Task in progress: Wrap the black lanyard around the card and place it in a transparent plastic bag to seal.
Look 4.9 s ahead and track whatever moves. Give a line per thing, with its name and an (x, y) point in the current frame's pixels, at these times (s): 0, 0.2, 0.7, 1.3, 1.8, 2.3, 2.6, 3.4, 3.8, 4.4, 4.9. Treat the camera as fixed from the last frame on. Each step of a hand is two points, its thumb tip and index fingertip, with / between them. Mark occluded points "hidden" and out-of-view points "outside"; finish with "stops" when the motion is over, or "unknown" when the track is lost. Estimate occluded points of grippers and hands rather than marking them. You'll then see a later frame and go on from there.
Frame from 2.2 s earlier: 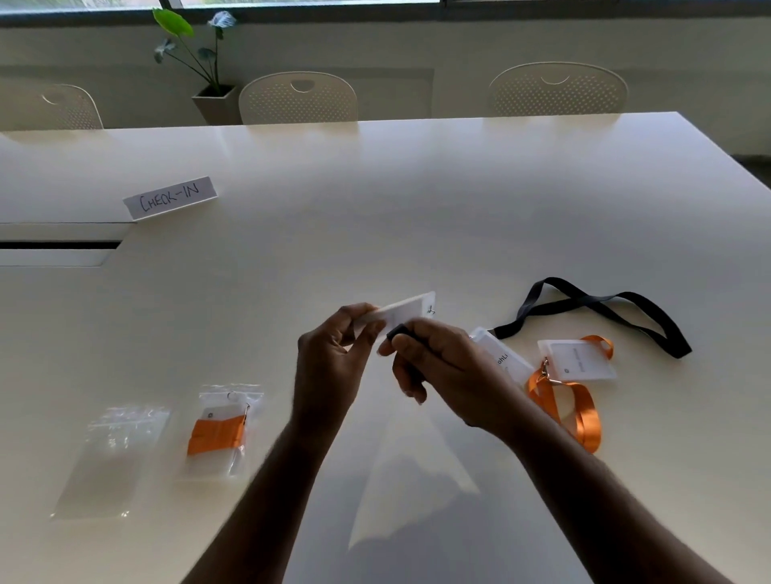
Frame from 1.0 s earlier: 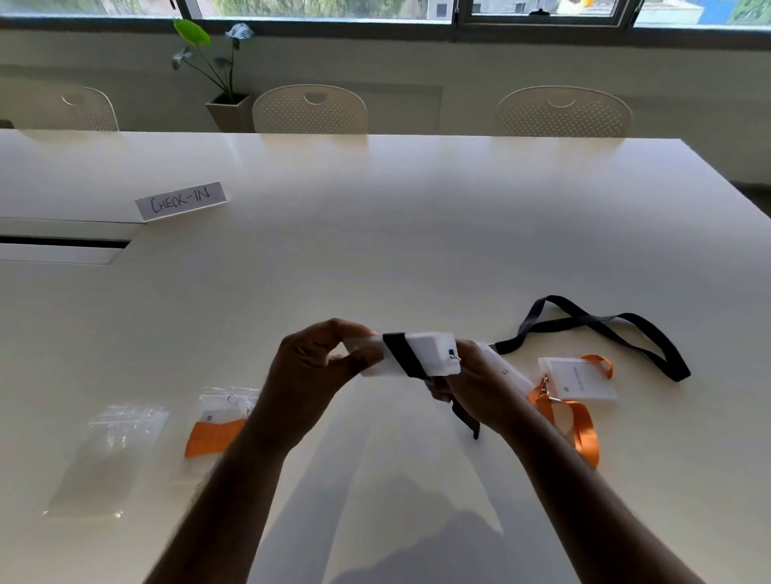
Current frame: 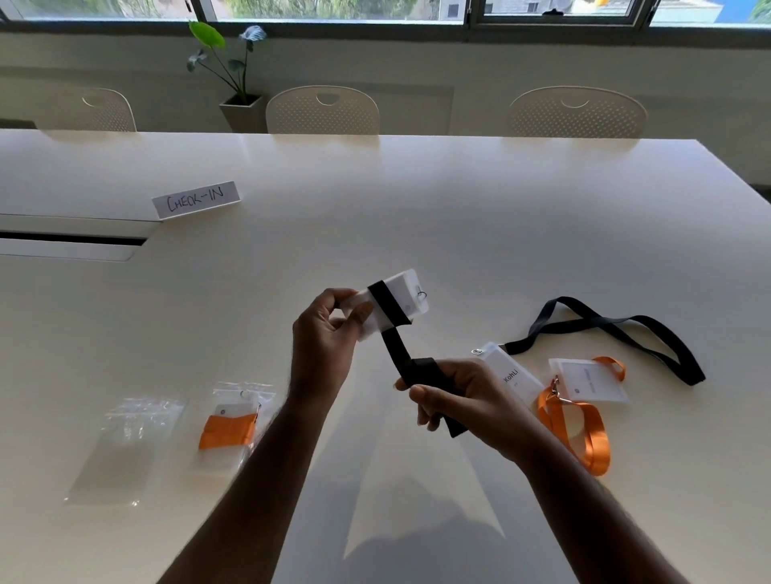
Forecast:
ID card with black lanyard: (388, 303) (390, 297) (410, 325) (450, 379) (436, 352) (398, 320) (409, 325) (437, 352) (430, 365) (393, 384) (346, 401)
left hand: (366, 302)/(358, 299) (367, 296)/(361, 293) (389, 321)/(384, 317) (425, 371)/(437, 364) (405, 345)/(407, 328) (371, 319)/(370, 308) (383, 323)/(380, 310) (415, 346)/(418, 333) (405, 355)/(417, 346) (368, 375)/(367, 365) (210, 411)/(199, 401)
right hand: (415, 384)/(401, 381) (431, 389)/(400, 378) (435, 352)/(415, 351) (479, 310)/(464, 297) (461, 356)/(437, 352) (422, 381)/(415, 396) (429, 364)/(416, 377) (444, 341)/(435, 335) (432, 354)/(423, 335) (399, 377)/(394, 361) (354, 392)/(345, 383)

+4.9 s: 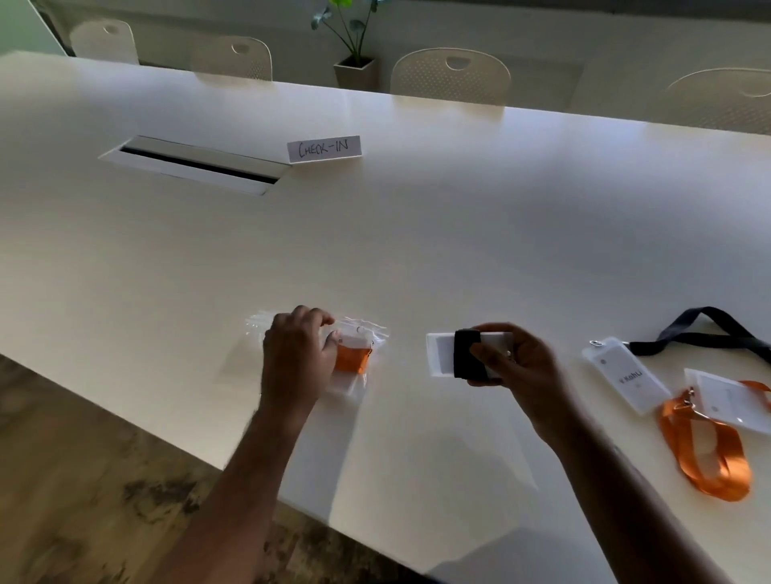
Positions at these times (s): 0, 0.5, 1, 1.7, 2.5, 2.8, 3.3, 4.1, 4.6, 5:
ID card with black lanyard: (469, 355) (441, 354) (440, 355) (477, 356) (590, 359) (577, 364) (579, 371) (556, 365) (550, 358) (551, 347)
transparent zip bag: (255, 343) (255, 343) (266, 344) (353, 275) (481, 359) (483, 359) (477, 356) (509, 325) (507, 324) (518, 321)
left hand: (335, 336)/(328, 326) (287, 358)/(268, 350) (260, 346)/(252, 352) (353, 287)/(347, 293) (482, 385)/(475, 379) (511, 365)/(483, 370) (499, 371)/(486, 382) (526, 353)/(519, 365) (540, 357)/(535, 363) (541, 355)/(529, 364)
right hand: (477, 349)/(472, 337) (449, 347)/(445, 337) (449, 349)/(445, 338) (490, 350)/(486, 339) (604, 352)/(603, 347) (589, 354)/(589, 353) (588, 362)/(591, 361) (563, 358)/(575, 358) (556, 358)/(565, 355) (561, 355)/(566, 352)

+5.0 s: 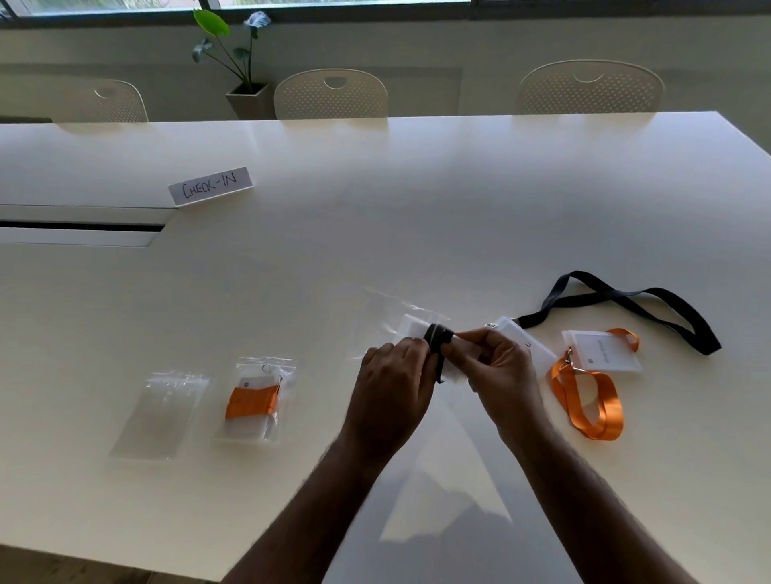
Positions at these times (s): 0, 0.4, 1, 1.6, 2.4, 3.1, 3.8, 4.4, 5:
ID card with black lanyard: (437, 343) (439, 336) (410, 333) (418, 327) (415, 345) (427, 368) (429, 374) (431, 380) (435, 379)
transparent zip bag: (400, 328) (417, 326) (409, 333) (418, 327) (415, 345) (427, 365) (429, 371) (431, 376) (436, 376)
left hand: (429, 354)/(422, 364) (434, 361)/(425, 371) (437, 357)/(430, 369) (450, 386)/(448, 360) (408, 344)/(409, 326) (396, 336)/(398, 338) (399, 335)/(398, 336) (395, 340)/(395, 342) (402, 340)/(403, 337)
right hand: (446, 349)/(451, 345) (459, 338)/(460, 335) (444, 347)/(438, 339) (454, 340)/(447, 348) (451, 341)/(450, 332) (458, 338)/(455, 339) (458, 336)/(456, 341) (456, 336)/(455, 342) (447, 334)/(446, 344)

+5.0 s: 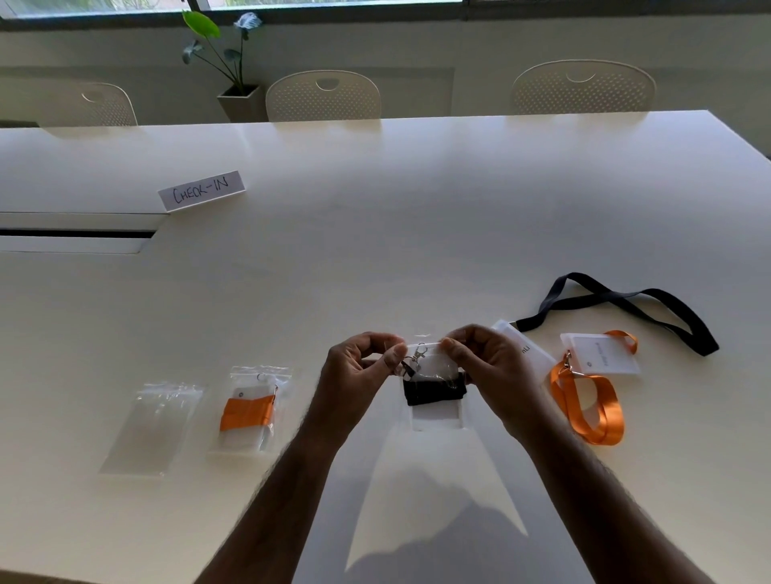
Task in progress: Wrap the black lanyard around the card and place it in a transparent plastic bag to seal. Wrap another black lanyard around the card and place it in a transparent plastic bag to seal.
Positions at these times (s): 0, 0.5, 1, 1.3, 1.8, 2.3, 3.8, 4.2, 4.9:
ID card with black lanyard: (434, 388) (435, 387) (437, 382) (424, 384) (360, 400) (319, 409) (286, 405) stops
transparent zip bag: (434, 384) (435, 384) (437, 380) (424, 382) (359, 399) (319, 409) (287, 403) stops
left hand: (399, 348)/(400, 345) (401, 345)/(401, 349) (399, 347)/(397, 352) (386, 344)/(385, 349) (334, 365)/(322, 349) (307, 413)/(287, 378) (361, 385)/(350, 347) (442, 376)/(427, 338) (510, 362)/(512, 375)
right hand: (445, 341)/(443, 351) (442, 343)/(444, 352) (447, 341)/(447, 348) (440, 349)/(434, 350) (374, 397)/(381, 376) (327, 410)/(338, 388) (398, 405)/(418, 352) (494, 384)/(511, 339) (508, 373)/(536, 319)

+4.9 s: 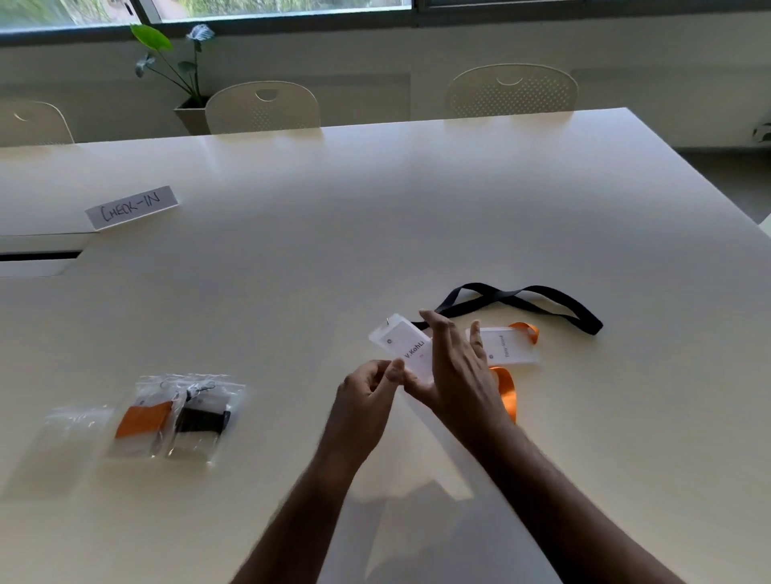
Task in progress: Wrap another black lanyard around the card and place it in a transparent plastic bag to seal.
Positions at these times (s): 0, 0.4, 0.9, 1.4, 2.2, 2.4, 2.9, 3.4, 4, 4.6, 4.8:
ID card with black lanyard: (407, 347) (378, 345) (342, 351) (299, 347) (242, 332) (243, 332) (265, 357) (265, 376) (314, 399) (286, 342) (272, 331)
left hand: (399, 360)/(406, 372) (371, 353)/(373, 339) (331, 353)/(346, 342) (268, 344)/(295, 346) (230, 331)/(235, 333) (236, 333)/(237, 335) (274, 359)/(268, 357) (283, 372)/(288, 368) (289, 391)/(299, 383) (256, 345)/(258, 342) (248, 336)/(252, 333)
right hand: (399, 371)/(425, 317) (385, 376)/(402, 321) (382, 360)/(384, 312) (329, 366)/(328, 362) (288, 361)/(277, 373) (271, 373)/(265, 394) (264, 328)/(257, 359) (234, 354)/(224, 386) (311, 305)/(291, 309) (305, 378)/(295, 375) (304, 381)/(294, 378)

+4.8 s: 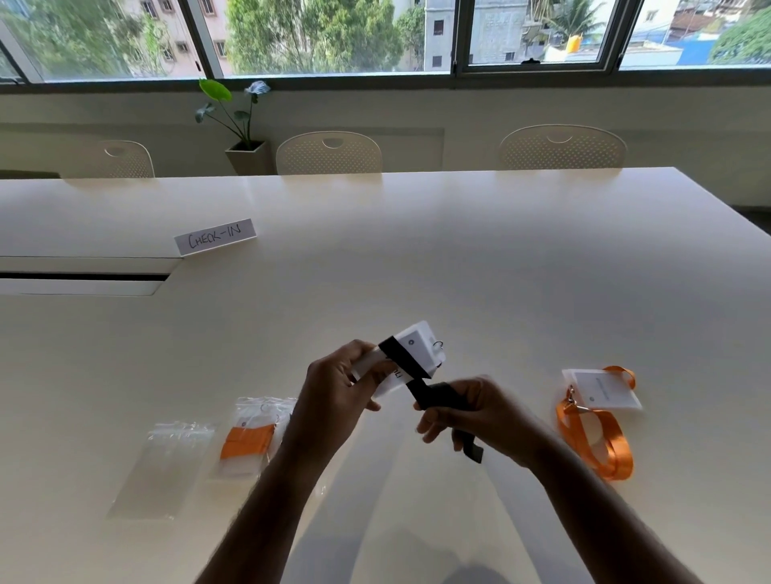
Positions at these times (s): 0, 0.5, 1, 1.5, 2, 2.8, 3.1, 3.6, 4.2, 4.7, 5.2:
ID card with black lanyard: (401, 359) (377, 342) (422, 385) (442, 408) (444, 415) (430, 373) (415, 358) (404, 356) (439, 390) (429, 399) (427, 409)
left hand: (387, 362)/(388, 359) (365, 346)/(362, 343) (414, 389)/(419, 385) (414, 402)/(426, 396) (417, 404)/(419, 403) (409, 375)/(405, 371) (395, 366)/(395, 367) (391, 360)/(384, 362) (423, 394)/(424, 395) (423, 394)/(425, 396) (408, 400)/(404, 401)
right hand: (429, 411)/(418, 407) (432, 436)/(420, 430) (432, 369)/(418, 368) (442, 369)/(425, 361) (452, 419)/(434, 412) (443, 407)/(426, 395) (440, 412)/(437, 410) (439, 402)/(438, 420) (442, 384)/(435, 400) (434, 387)/(426, 379) (418, 399)/(416, 386)

